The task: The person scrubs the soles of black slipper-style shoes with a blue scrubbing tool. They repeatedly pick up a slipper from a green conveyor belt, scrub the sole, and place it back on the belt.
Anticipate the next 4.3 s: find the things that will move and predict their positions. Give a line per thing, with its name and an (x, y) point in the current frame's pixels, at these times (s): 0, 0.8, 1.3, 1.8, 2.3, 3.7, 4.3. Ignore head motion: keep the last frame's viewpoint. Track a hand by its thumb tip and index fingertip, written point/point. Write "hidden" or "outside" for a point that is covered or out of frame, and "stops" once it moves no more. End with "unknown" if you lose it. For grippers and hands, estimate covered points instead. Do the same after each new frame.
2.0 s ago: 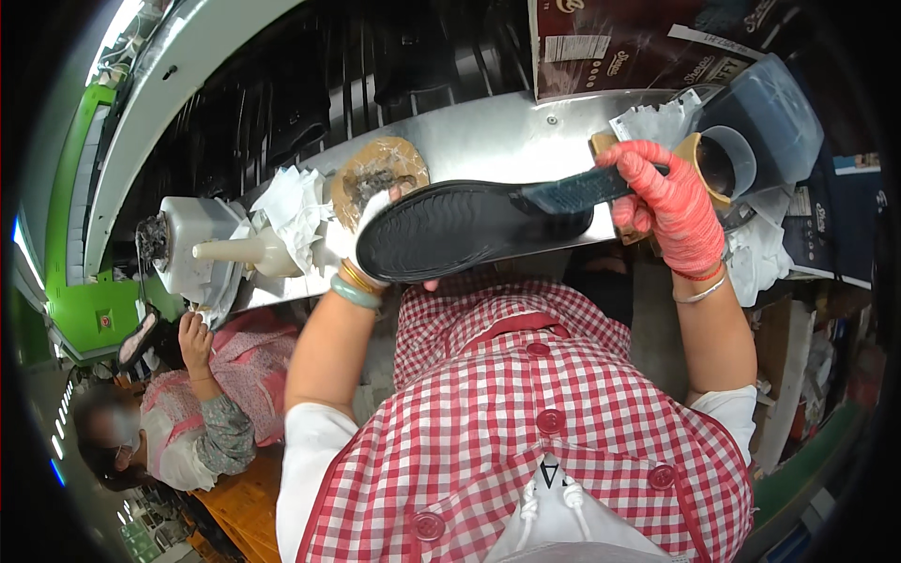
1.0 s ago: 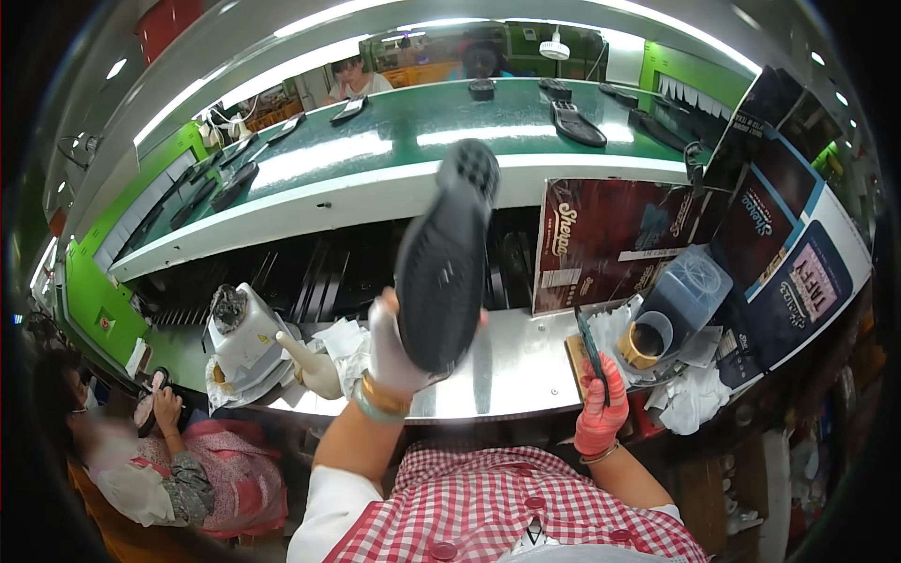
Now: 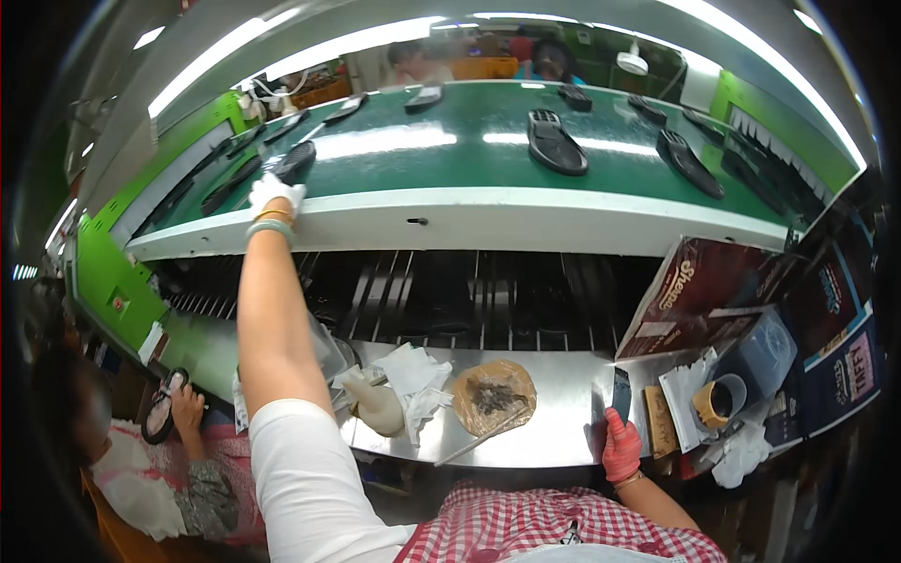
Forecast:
blue scrubbing brush: (621, 396) (610, 391) (684, 410) (669, 421) (615, 419) (630, 443) (642, 434)
black shoe sole: (231, 184) (298, 160) (596, 434) (607, 438) (612, 425) (576, 415) (597, 428)
left hand: (296, 187)/(266, 179) (301, 174)/(292, 161) (548, 473)/(543, 435) (568, 433)/(597, 435) (598, 444)/(596, 410) (557, 422)/(565, 397) (573, 444)/(585, 414)
right hand: (610, 428)/(607, 411) (598, 427)/(604, 407) (677, 447)/(688, 428) (668, 442)/(674, 427) (620, 447)/(624, 428) (654, 455)/(646, 436) (676, 442)/(663, 426)

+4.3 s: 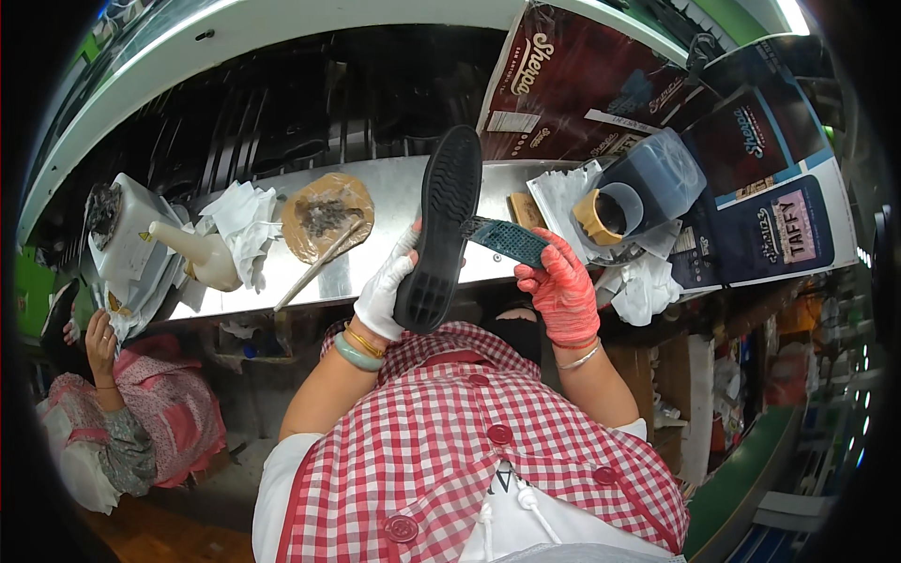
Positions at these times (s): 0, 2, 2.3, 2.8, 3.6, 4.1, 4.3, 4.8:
blue scrubbing brush: (508, 241) (464, 227) (459, 232) (465, 252) (455, 267) (463, 272) (466, 263) (469, 271)
left hand: (412, 251)/(430, 217) (410, 260)/(409, 249) (410, 267)/(407, 255) (415, 283)/(413, 269) (410, 278)/(413, 263) (408, 269)/(419, 260) (405, 272)/(414, 263) (410, 265)/(426, 259)
right hand: (555, 252)/(536, 233) (497, 219)/(483, 205) (498, 224)/(480, 210) (506, 246)/(484, 227) (481, 271)/(467, 254) (478, 276)/(465, 260) (486, 269)/(475, 252) (484, 277)/(471, 260)

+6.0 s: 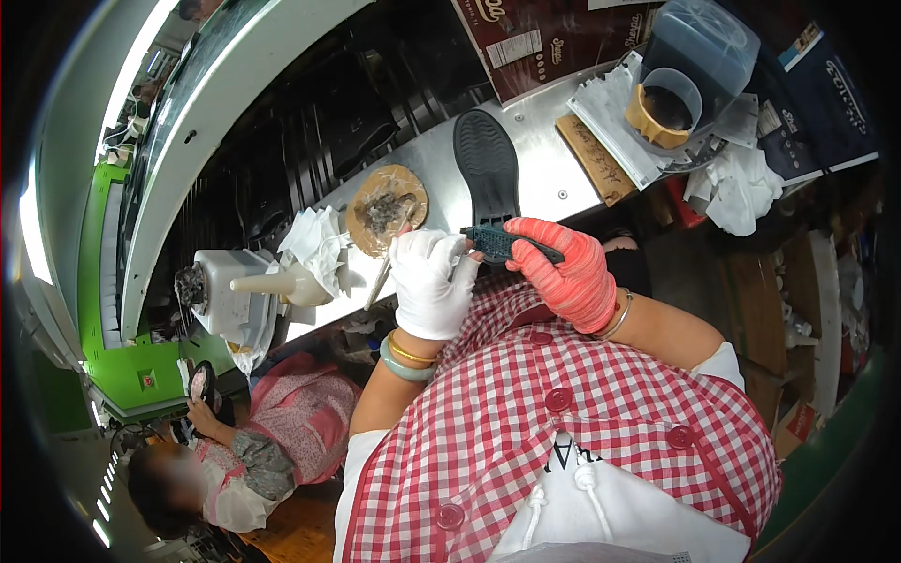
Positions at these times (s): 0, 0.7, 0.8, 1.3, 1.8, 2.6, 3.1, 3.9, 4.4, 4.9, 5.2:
blue scrubbing brush: (504, 243) (493, 249) (503, 245) (511, 243) (521, 244) (529, 234) (531, 232) (513, 252) (529, 236) (528, 224) (533, 210)
left hand: (473, 257)/(467, 244) (461, 269)/(458, 268) (458, 271)/(455, 271) (454, 270)/(439, 237) (473, 267)/(479, 260) (480, 276)/(477, 273) (489, 272)/(486, 247) (474, 276)/(473, 274) (487, 284)/(486, 279) (491, 290)/(488, 285) (484, 295)/(480, 291)
right hand: (518, 256)/(512, 230) (513, 265)/(510, 241) (520, 254)/(516, 232) (529, 233)/(518, 222) (520, 243)/(509, 226) (521, 218)/(524, 224) (514, 225)/(520, 237) (518, 268)/(503, 249) (518, 242)/(515, 225) (516, 225)/(519, 210) (526, 200)/(534, 198)

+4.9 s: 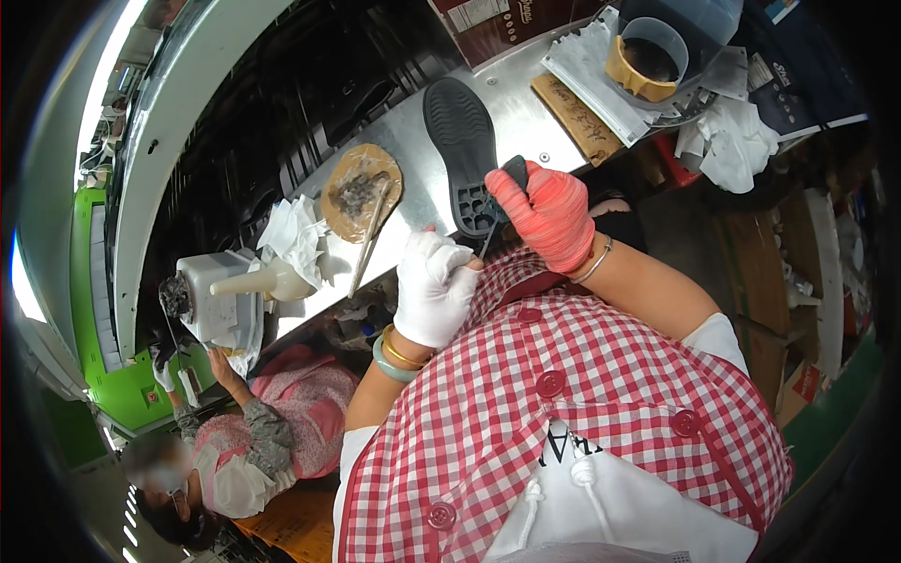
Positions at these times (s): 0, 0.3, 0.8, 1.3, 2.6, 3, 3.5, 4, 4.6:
blue scrubbing brush: (507, 191) (512, 176) (524, 163) (508, 198) (515, 203) (517, 182) (516, 188) (510, 184) (509, 193)
strand of dried glue: (487, 241) (487, 239) (454, 230) (471, 219) hidden (493, 229) hidden hidden hidden
left hand: (474, 265)/(470, 260) (467, 272)/(461, 267) (425, 253)/(420, 255) (446, 218)/(446, 203) (475, 235)/(482, 212) (482, 245)/(482, 238) (486, 230)/(479, 206) (480, 228)/(482, 226) (469, 232)/(471, 227)
right hand: (495, 193)/(496, 177) (503, 166)/(512, 163) (528, 133)/(529, 132) (484, 168)/(511, 182) (492, 201)/(500, 185) (501, 160)/(519, 155) (489, 172)/(520, 168) (494, 178)/(514, 178) (484, 199)/(509, 186)

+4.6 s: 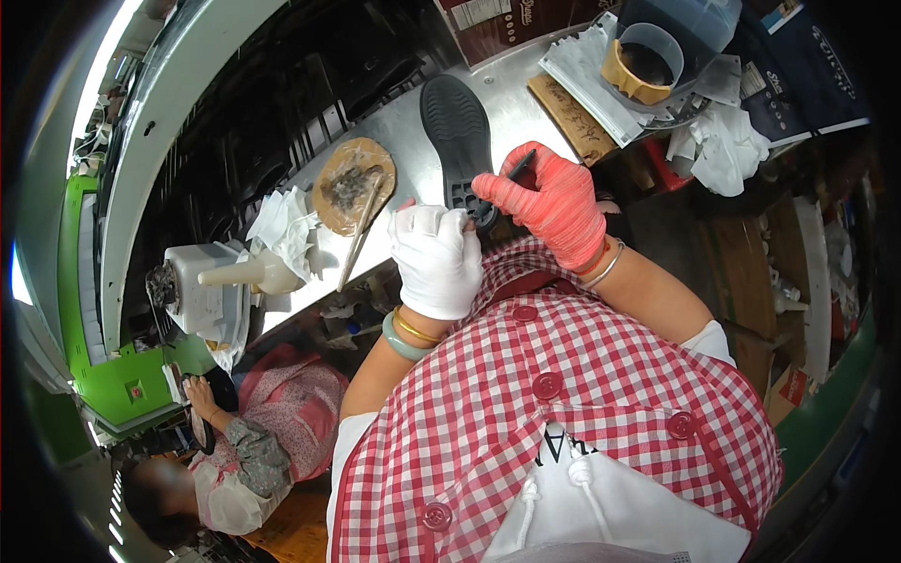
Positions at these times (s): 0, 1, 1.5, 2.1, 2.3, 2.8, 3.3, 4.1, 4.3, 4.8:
blue scrubbing brush: (504, 186) (522, 169) (530, 169) (537, 180) (536, 181) (538, 174) (632, 120) (695, 67) (679, 63) (703, 45)
black shoe sole: (459, 149) (459, 149) (459, 149) (459, 149) (459, 149) (459, 149) (459, 153) (471, 143) (466, 152) (475, 125)
left hand: (462, 225)/(465, 220) (326, 178)/(322, 176) (345, 215)/(335, 207) (328, 210)/(330, 190) (316, 201)/(325, 182) (326, 192)/(336, 178) (488, 228)/(462, 191) (450, 198)/(438, 168) (429, 181)/(460, 174) (434, 153)/(487, 143)
right hand: (479, 190)/(504, 179) (546, 132)/(541, 153) (561, 135)/(558, 152) (564, 148)/(558, 160) (564, 148)/(557, 160) (577, 151)/(561, 153) (680, 115)/(659, 106) (725, 62)/(710, 57) (703, 55)/(694, 52) (729, 37)/(718, 34)

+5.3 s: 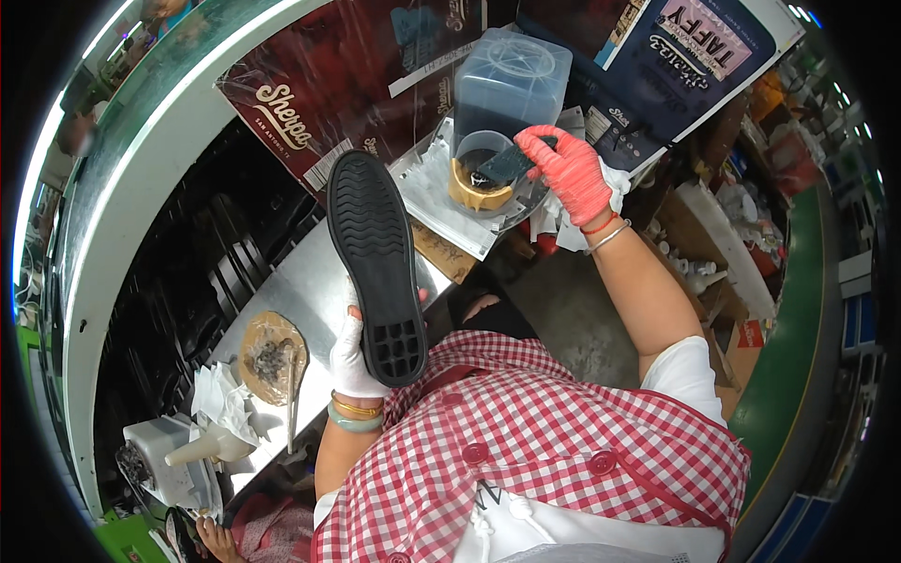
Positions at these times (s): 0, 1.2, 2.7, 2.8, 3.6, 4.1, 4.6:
blue scrubbing brush: (508, 163) (389, 279) (382, 363) (381, 365) (360, 387) (402, 357) (468, 214)
black shoe sole: (377, 265) (360, 288) (377, 305) (379, 307) (409, 367) (405, 365) (321, 297)
left hand: (347, 305)/(374, 265) (309, 326)/(370, 282) (301, 308)/(377, 276) (303, 308)/(380, 280) (331, 301)/(409, 317) (314, 307)/(413, 318) (291, 330)/(312, 291)
right hand: (525, 140)/(520, 141) (408, 245)/(400, 249) (385, 341)/(369, 332) (382, 342)/(367, 337) (340, 377)/(348, 373) (397, 331)/(398, 335) (509, 167)/(491, 178)

